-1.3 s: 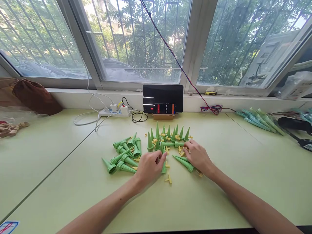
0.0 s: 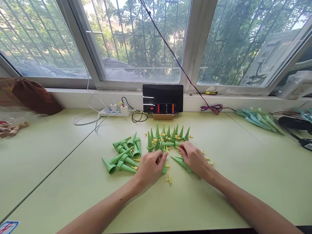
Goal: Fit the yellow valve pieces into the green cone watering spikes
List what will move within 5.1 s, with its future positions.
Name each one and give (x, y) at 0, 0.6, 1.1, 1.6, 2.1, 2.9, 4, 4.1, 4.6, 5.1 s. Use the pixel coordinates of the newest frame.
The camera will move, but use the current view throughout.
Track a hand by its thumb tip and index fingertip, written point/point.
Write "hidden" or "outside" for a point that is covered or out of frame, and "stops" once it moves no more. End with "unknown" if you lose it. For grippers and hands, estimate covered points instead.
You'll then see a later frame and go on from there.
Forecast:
green cone watering spike: (164, 164) (163, 163) (162, 163) (162, 160) (163, 159) (165, 157) stops
yellow valve piece: (179, 150) (170, 156) (172, 158) (174, 157) (174, 157) (170, 160) stops
left hand: (166, 153)/(161, 164) (168, 158)/(168, 163) (168, 158)/(169, 163) (167, 157)/(164, 161) (166, 157)/(163, 160) (166, 155)/(164, 156) (164, 154)/(162, 155) (164, 154)/(163, 155) (165, 154)/(163, 155) (166, 155)/(164, 153)
right hand: (181, 148)/(180, 152) (175, 158)/(173, 161) (175, 160)/(172, 161) (175, 158)/(173, 160) (175, 158)/(173, 160) (175, 158)/(174, 161) (176, 160)/(175, 165) (176, 160)/(175, 164) (175, 160)/(172, 162) (174, 161)/(172, 164)

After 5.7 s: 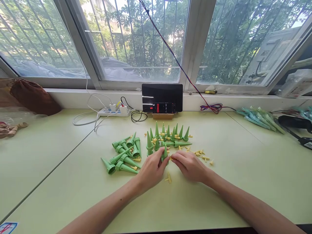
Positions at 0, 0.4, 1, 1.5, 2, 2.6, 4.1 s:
left hand: (168, 157)/(168, 153) (169, 160)/(170, 152) (167, 159)/(170, 154) (168, 161)/(171, 156) (169, 160)/(171, 158) (169, 160)/(171, 158) (170, 161)/(171, 160)

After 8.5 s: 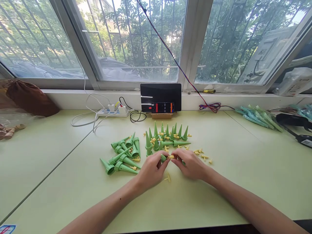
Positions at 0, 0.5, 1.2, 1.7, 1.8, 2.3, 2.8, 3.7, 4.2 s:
right hand: (173, 159)/(172, 160) (173, 158)/(174, 161) (174, 158)/(172, 161) (174, 158)/(175, 163) (174, 158)/(175, 164) (173, 160)/(170, 162) (173, 158)/(174, 164) (174, 158)/(173, 161) (174, 158)/(177, 165)

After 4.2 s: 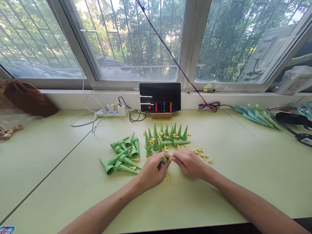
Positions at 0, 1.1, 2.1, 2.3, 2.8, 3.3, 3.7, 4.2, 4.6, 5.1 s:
left hand: (169, 161)/(169, 160) (169, 161)/(170, 161) (170, 161)/(169, 161) (170, 162)/(170, 163) (170, 162)/(169, 164) (170, 162)/(170, 165) stops

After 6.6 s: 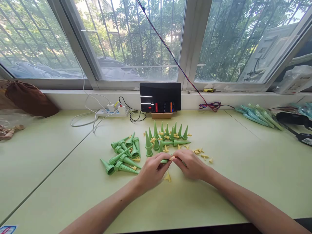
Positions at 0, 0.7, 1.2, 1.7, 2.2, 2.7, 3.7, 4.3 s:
green cone watering spike: (164, 162) (165, 165) (165, 166) (166, 167) (165, 166) (162, 155) stops
yellow valve piece: (172, 159) (173, 160) (172, 160) (173, 160) (172, 160) (167, 155) stops
left hand: (170, 161)/(173, 160) (170, 163)/(173, 165) (170, 163)/(174, 166) (171, 164)/(175, 165) (171, 165)/(174, 168) (166, 157)/(167, 155) (162, 152)/(158, 154) (174, 177)/(168, 182)
right hand: (174, 158)/(176, 164) (174, 159)/(183, 166) (175, 158)/(183, 165) (174, 159)/(183, 166) (174, 159)/(182, 167) (177, 148)/(184, 158) (184, 140)/(183, 143) (188, 141)/(185, 143)

